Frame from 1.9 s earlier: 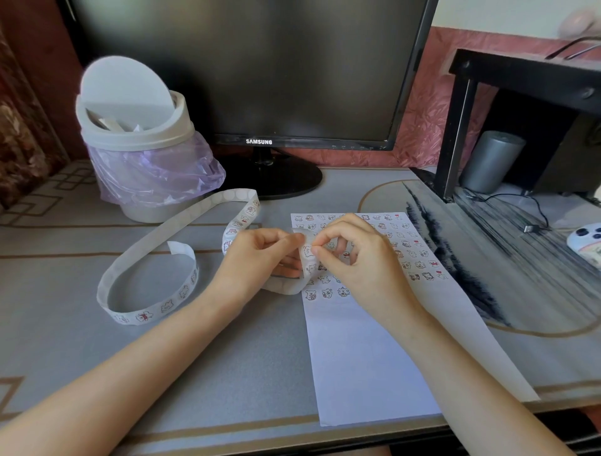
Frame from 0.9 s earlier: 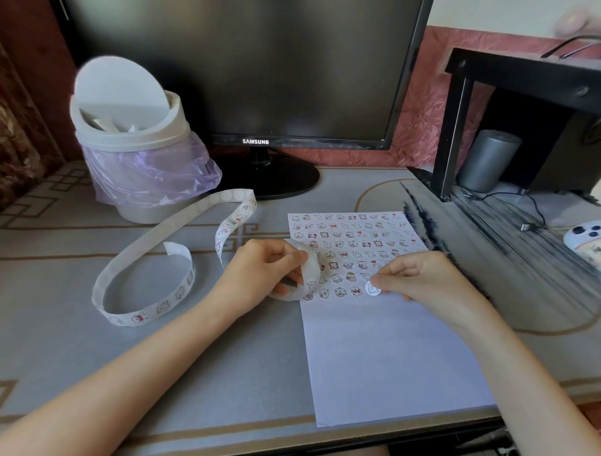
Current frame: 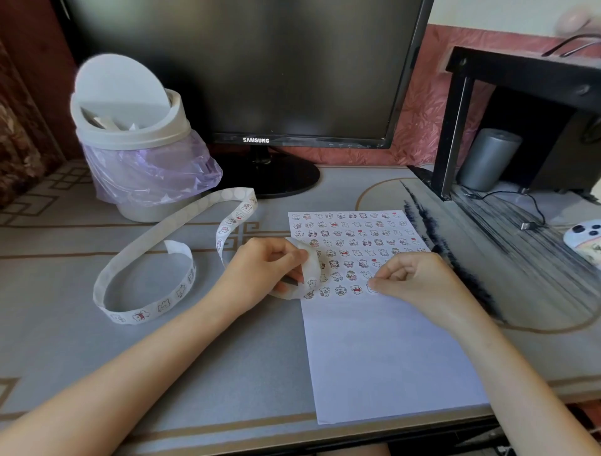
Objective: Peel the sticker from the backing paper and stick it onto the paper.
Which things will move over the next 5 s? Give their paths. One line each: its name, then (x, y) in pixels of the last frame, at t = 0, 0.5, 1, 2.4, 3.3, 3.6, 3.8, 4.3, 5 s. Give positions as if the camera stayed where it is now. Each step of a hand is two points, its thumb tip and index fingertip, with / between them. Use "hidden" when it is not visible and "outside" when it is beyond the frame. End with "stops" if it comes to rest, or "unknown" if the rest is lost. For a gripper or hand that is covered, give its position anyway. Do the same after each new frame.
small cartoon sticker: hidden hidden hidden (312, 247) (315, 254) (379, 264) (392, 282) (389, 285) (388, 286)
left hand: (304, 250)/(303, 268) (304, 250)/(303, 268) (299, 233)/(301, 253) (306, 236)/(312, 248) (300, 239)/(303, 250) (304, 250)/(306, 262) (304, 251)/(305, 266) stops
right hand: (364, 282)/(376, 279) (366, 278)/(379, 275) (326, 250)/(330, 253) (313, 246)/(315, 240) (316, 251)/(319, 252) (377, 258)/(379, 259) (387, 274)/(392, 278) (383, 280)/(387, 281) (381, 281)/(388, 282)

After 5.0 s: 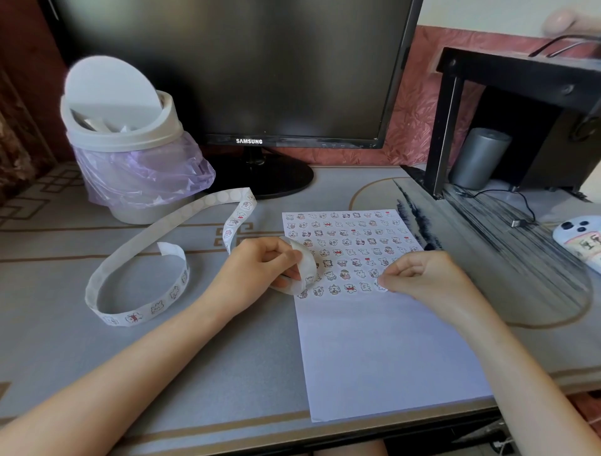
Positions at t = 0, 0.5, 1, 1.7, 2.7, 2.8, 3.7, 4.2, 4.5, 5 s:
small cartoon sticker: hidden hidden hidden (300, 249) (307, 246) (308, 247) (377, 268) (396, 282) stops
left hand: (297, 252)/(297, 267) (297, 252)/(298, 267) (297, 249)/(298, 262) (286, 220)/(291, 236) (306, 243)/(310, 247) (306, 241)/(311, 248) (302, 253)/(303, 265) stops
right hand: (374, 280)/(381, 280) (378, 273)/(385, 272) (376, 254)/(379, 259) (302, 248)/(310, 234) (307, 245)/(311, 241) (309, 245)/(313, 241) (374, 262)/(377, 265) (393, 279)/(397, 279) stops

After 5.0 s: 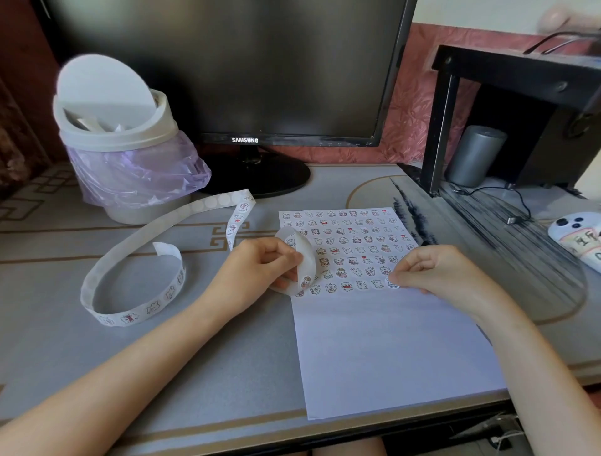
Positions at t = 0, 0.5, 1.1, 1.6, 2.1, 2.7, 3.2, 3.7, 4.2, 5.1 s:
small cartoon sticker: hidden hidden hidden (303, 268) (302, 247) (306, 247) (307, 257) (385, 266) (408, 279) (407, 281)
left hand: (297, 254)/(297, 267) (298, 255)/(296, 267) (297, 255)/(297, 268) (293, 241)/(297, 252) (286, 221)/(297, 240) (305, 247)/(307, 250) (301, 243)/(303, 258) (303, 254)/(302, 270) stops
right hand: (386, 278)/(392, 276) (391, 278)/(398, 268) (385, 282)/(396, 270) (346, 245)/(349, 246) (300, 246)/(310, 232) (309, 245)/(309, 240) (311, 251)/(311, 254) (383, 262)/(385, 264) (404, 277)/(408, 277) (400, 279)/(406, 276)

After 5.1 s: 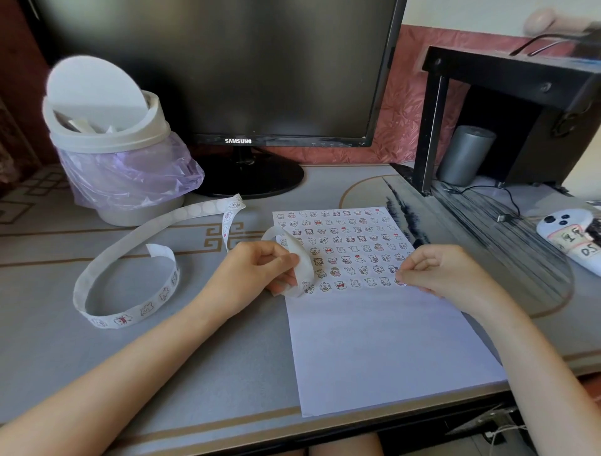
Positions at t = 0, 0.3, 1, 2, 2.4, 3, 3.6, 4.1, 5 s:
small cartoon sticker: hidden hidden hidden (298, 250) (299, 248) (299, 255) (361, 255) (418, 263) (416, 278)
left hand: (297, 255)/(294, 273) (297, 256)/(295, 272) (296, 255)/(294, 271) (291, 233)/(298, 244) (298, 245)/(301, 243) (293, 242)/(298, 251) (293, 251)/(296, 265) stops
right hand: (393, 277)/(398, 274) (394, 274)/(404, 265) (392, 275)/(401, 267) (300, 248)/(302, 238) (300, 248)/(304, 241) (299, 253)/(304, 251) (360, 252)/(365, 253) (419, 261)/(420, 264) (415, 277)/(415, 276)

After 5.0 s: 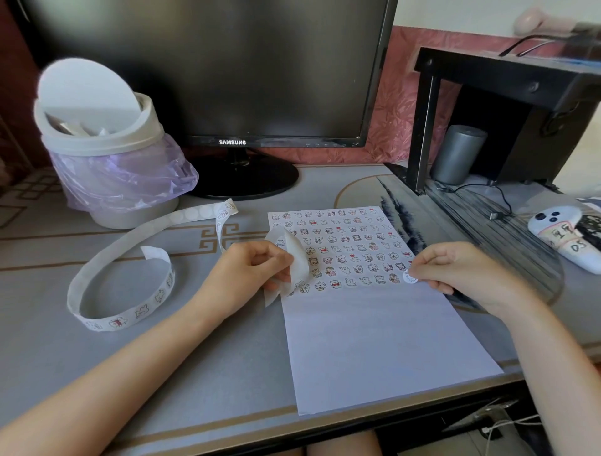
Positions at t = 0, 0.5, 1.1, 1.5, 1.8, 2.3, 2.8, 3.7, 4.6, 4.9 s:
small cartoon sticker: hidden hidden hidden hidden hidden (292, 266) (301, 259) (302, 260) (341, 247) (407, 262)
left hand: (290, 256)/(291, 268) (290, 255)/(292, 268) (290, 255)/(292, 268) (291, 254)/(291, 268) (290, 255)/(291, 268) (280, 234)/(286, 246) (297, 248)/(298, 258) (298, 248)/(301, 257) (293, 253)/(293, 264) (296, 255)/(291, 270)
right hand: (409, 275)/(409, 275) (409, 274)/(409, 274) (404, 271)/(409, 265) (403, 269)/(410, 267) (395, 241)/(402, 246) (290, 263)/(300, 248) (300, 254)/(303, 246) (301, 260)/(304, 253) (344, 244)/(346, 245) (406, 258)/(407, 261)

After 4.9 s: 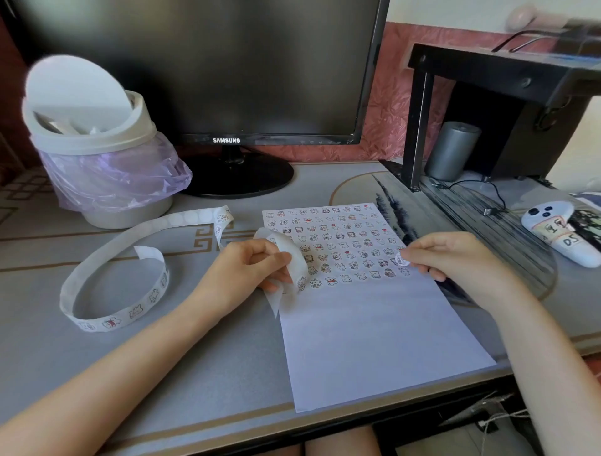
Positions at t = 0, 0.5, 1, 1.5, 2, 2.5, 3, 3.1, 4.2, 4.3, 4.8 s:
small cartoon sticker: (402, 259) (419, 267) (418, 270) (417, 271) (418, 270) hidden hidden hidden hidden hidden hidden
left hand: (290, 253)/(286, 268) (290, 254)/(286, 269) (290, 254)/(286, 268) (290, 254)/(286, 269) (290, 255)/(286, 269) (285, 249)/(282, 263) (258, 219)/(263, 236) (258, 218)/(264, 237) (279, 237)/(283, 241) (279, 233)/(283, 241) (269, 232)/(274, 245)
right hand: (400, 254)/(402, 257) (416, 264)/(417, 266) (413, 268)/(417, 267) (410, 268)/(415, 266) (412, 257)/(419, 258) (368, 232)/(371, 233) (276, 243)/(281, 237) (275, 245)/(278, 240) (284, 240)/(285, 233) (284, 241)/(286, 235) (283, 243)/(287, 244)

